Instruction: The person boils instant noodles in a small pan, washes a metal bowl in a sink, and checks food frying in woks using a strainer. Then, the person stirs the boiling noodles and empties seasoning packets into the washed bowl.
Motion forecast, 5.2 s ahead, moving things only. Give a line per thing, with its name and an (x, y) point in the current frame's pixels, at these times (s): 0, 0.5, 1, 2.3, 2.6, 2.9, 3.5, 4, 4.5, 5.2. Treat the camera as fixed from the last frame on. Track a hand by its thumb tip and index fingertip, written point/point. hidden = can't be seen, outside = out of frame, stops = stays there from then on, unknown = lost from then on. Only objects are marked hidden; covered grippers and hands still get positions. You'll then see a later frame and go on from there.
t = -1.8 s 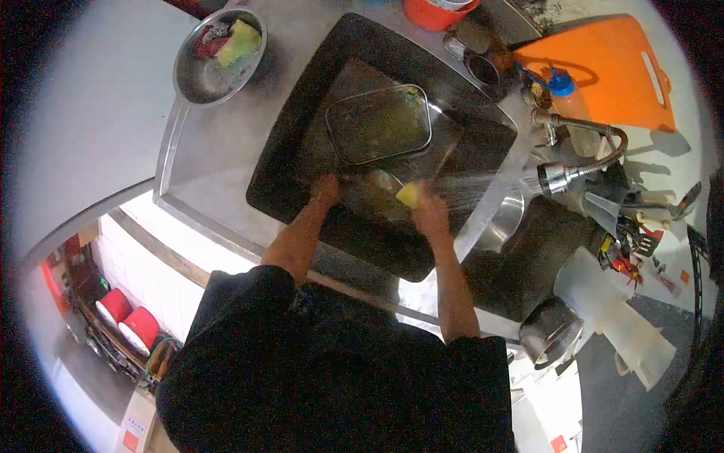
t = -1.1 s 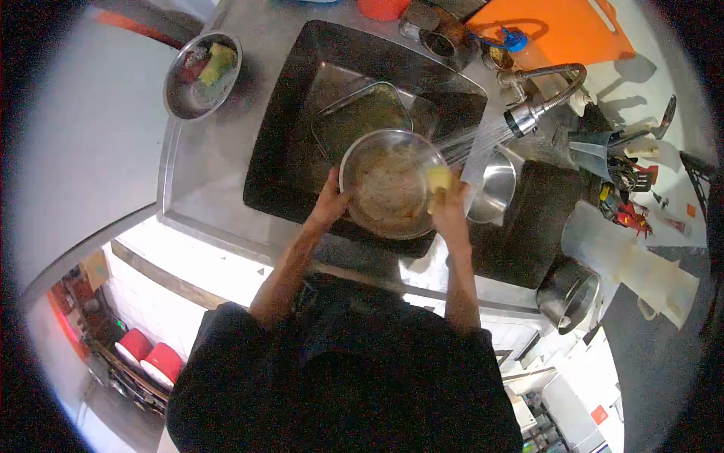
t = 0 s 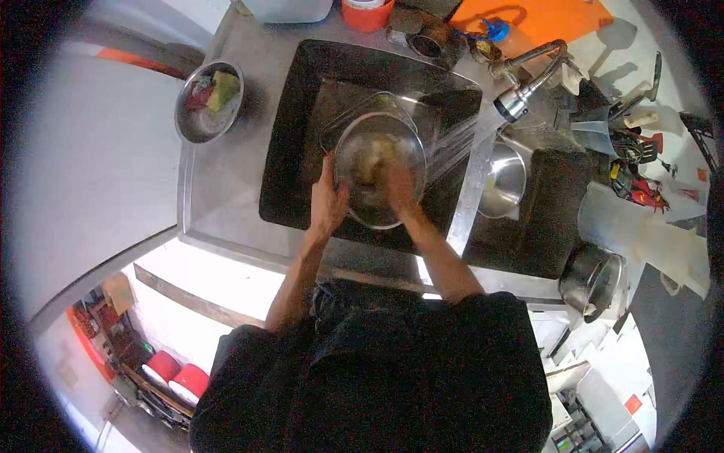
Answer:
large stainless steel mixing bowl: (380, 169) (386, 163) (368, 150) (380, 172) (373, 160) (382, 157) (432, 163) (451, 152) (436, 144) (387, 171)
yellow sponge: (380, 162) (386, 166) (400, 163) (408, 162) (350, 132) (266, 98) (211, 105) stops
left hand: (342, 181)/(331, 153) (349, 177)/(351, 139) (325, 182)/(350, 158) (340, 187)/(328, 161) (337, 184)/(324, 161) (338, 181)/(325, 159) (395, 184)/(383, 160) (417, 179)/(411, 168) (405, 180)/(394, 165) (359, 200)/(352, 177)
right hand: (381, 170)/(381, 164) (388, 160)/(392, 146) (410, 175)/(412, 157) (405, 173)/(396, 163) (385, 188)/(379, 180) (251, 117)/(252, 90) (460, 197)/(487, 180) (469, 193)/(500, 179) (460, 188)/(492, 175) (384, 181)/(389, 179)

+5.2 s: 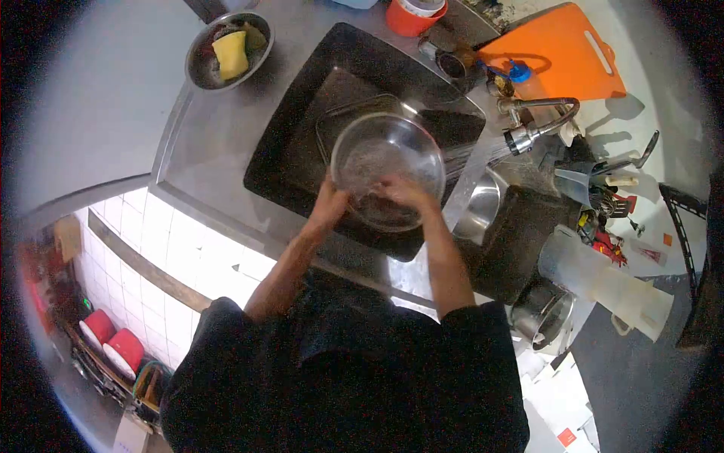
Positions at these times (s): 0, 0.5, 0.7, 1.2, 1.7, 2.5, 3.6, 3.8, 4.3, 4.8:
large stainless steel mixing bowl: (387, 170) (371, 153) (392, 152) (422, 171) (420, 145) (417, 173) (229, 177) (222, 193) (218, 152) (219, 145)
left hand: (353, 191)/(350, 167) (340, 182)/(332, 156) (356, 179)/(345, 155) (383, 156)/(389, 164) (373, 134)/(383, 132) (382, 142)/(388, 141) (239, 232)/(244, 228) (233, 237)/(243, 229) (233, 209)/(240, 185) (248, 131)/(215, 111)
right hand: (376, 179)/(380, 178) (413, 168)/(423, 150) (425, 183)/(444, 171) (460, 188)/(468, 162) (461, 184)/(474, 170) (471, 219)/(469, 203) (358, 191)/(363, 186) (342, 188)/(347, 182) (374, 198)/(385, 189) (358, 197)/(360, 187)

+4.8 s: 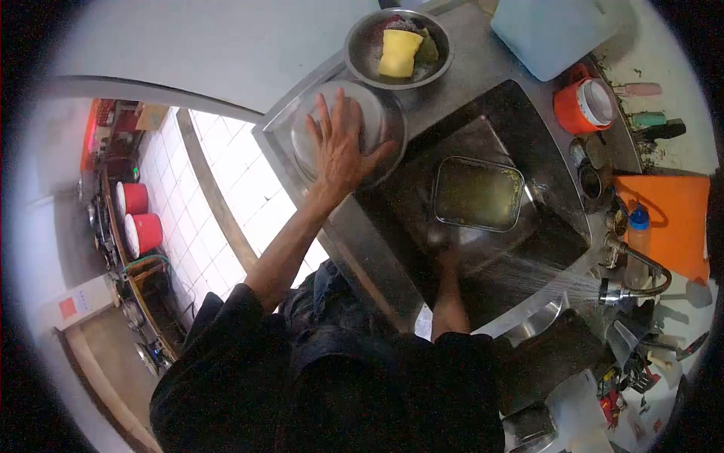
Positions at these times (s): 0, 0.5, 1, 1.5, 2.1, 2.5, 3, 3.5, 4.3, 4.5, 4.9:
large stainless steel mixing bowl: (347, 134) (345, 136) (345, 136) (345, 136) (345, 136) (345, 136) (345, 136) (356, 153) (167, 200) (154, 178) (117, 190)
metal ladle: (437, 237) (477, 261) (515, 286) (527, 277) (477, 236) (508, 284) (467, 250) hidden hidden hidden (116, 165)
left hand: (387, 144)/(364, 104) (463, 255)/(482, 235) (510, 276)/(511, 272) (522, 253)/(514, 265) (462, 229)/(463, 230) (495, 259)/(508, 264) (330, 245)/(328, 227) (313, 190)/(297, 158) (140, 203)/(154, 203) (136, 191)/(141, 187) (110, 194)/(110, 192)
right hand: (440, 247)/(446, 239) (487, 276)/(496, 274) (538, 278)/(536, 268) (562, 287)/(576, 278) (608, 266)/(618, 260) (501, 312)/(522, 300) (465, 255)/(457, 254) (380, 122)/(387, 129) (202, 159)/(217, 160) (180, 159)/(192, 160) (115, 170)/(124, 169)

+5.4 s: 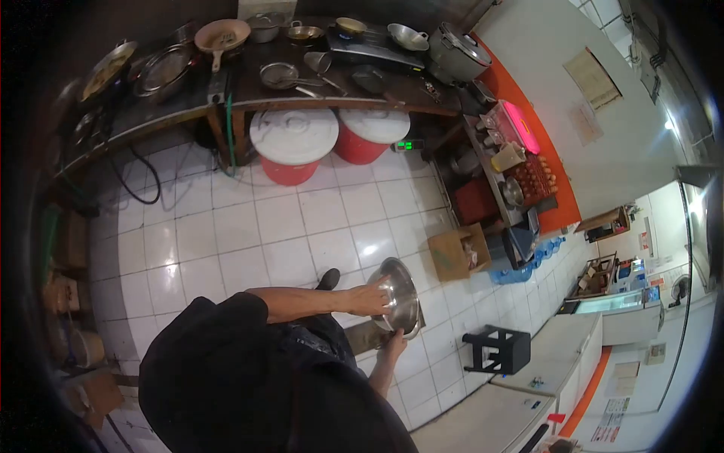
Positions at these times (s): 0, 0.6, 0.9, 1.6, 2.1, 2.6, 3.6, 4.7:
large stainless steel mixing bowl: (396, 299) (439, 129) (428, 95) (408, 78) stops
metal ladle: (424, 288) (464, 119) (447, 89) (398, 26) (358, 14) (357, 11) (355, 14) (352, 16)
left hand: (375, 309)/(385, 309) (306, 156)/(298, 150) (321, 115)/(313, 111) (349, 99)/(341, 102) (347, 129)/(342, 134) (348, 115)/(346, 120) (348, 126)/(344, 132) (349, 132)/(346, 137)
right hand: (403, 326)/(396, 325) (453, 132)/(462, 135) (437, 97)/(443, 99) (403, 46)/(403, 44) (362, 22)/(362, 24) (365, 23)/(362, 23) (363, 24)/(359, 24) (360, 23)/(355, 23)

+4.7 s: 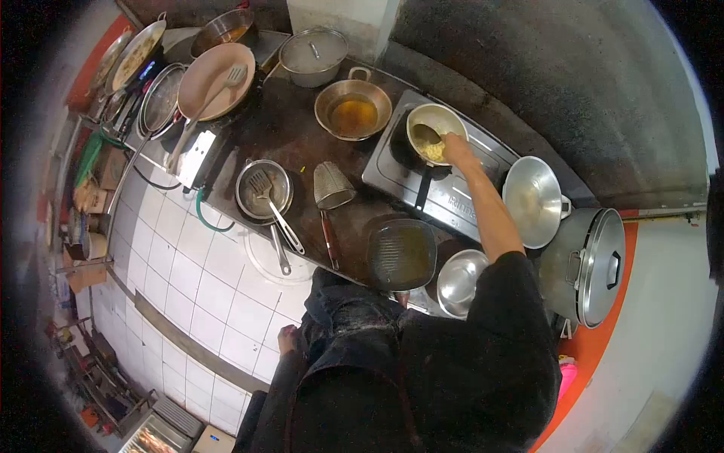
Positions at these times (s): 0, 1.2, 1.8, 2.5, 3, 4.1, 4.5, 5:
metal ladle: (427, 135) (454, 240) (349, 236) (224, 259) hidden hidden hidden hidden
left hand: (295, 328)/(294, 327) (288, 345)/(291, 341) (265, 357)/(265, 354) (153, 327)/(153, 325) (146, 311)/(148, 312) (90, 133)/(93, 134) (95, 121)/(98, 123) (99, 122)/(97, 125)
right hand: (453, 146)/(447, 137) (447, 268)/(446, 265) (354, 251)/(354, 248) (188, 248)/(190, 237) (71, 182)/(75, 177) (86, 132)/(87, 133) (84, 129)/(86, 132) (83, 129)/(92, 133)

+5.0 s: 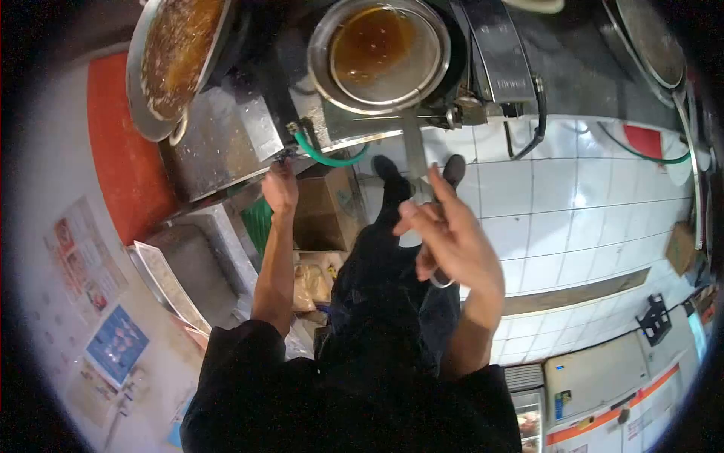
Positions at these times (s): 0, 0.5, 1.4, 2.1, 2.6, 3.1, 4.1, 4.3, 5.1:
long-handled mesh strainer: (384, 57) (405, 55) (397, 54) (383, 53) (369, 25) (380, 60) outside outside (166, 67)
left hand: (287, 160)/(283, 171) (279, 161)/(288, 166) (282, 159)/(286, 158) (277, 165)/(289, 160) (298, 215)/(309, 218) (318, 242)/(324, 239) unknown
right hand: (413, 207)/(438, 174) (439, 208)/(448, 171) (437, 208)/(445, 174) (425, 200)/(436, 176) (452, 250)/(461, 207) (434, 262)/(433, 233) unknown

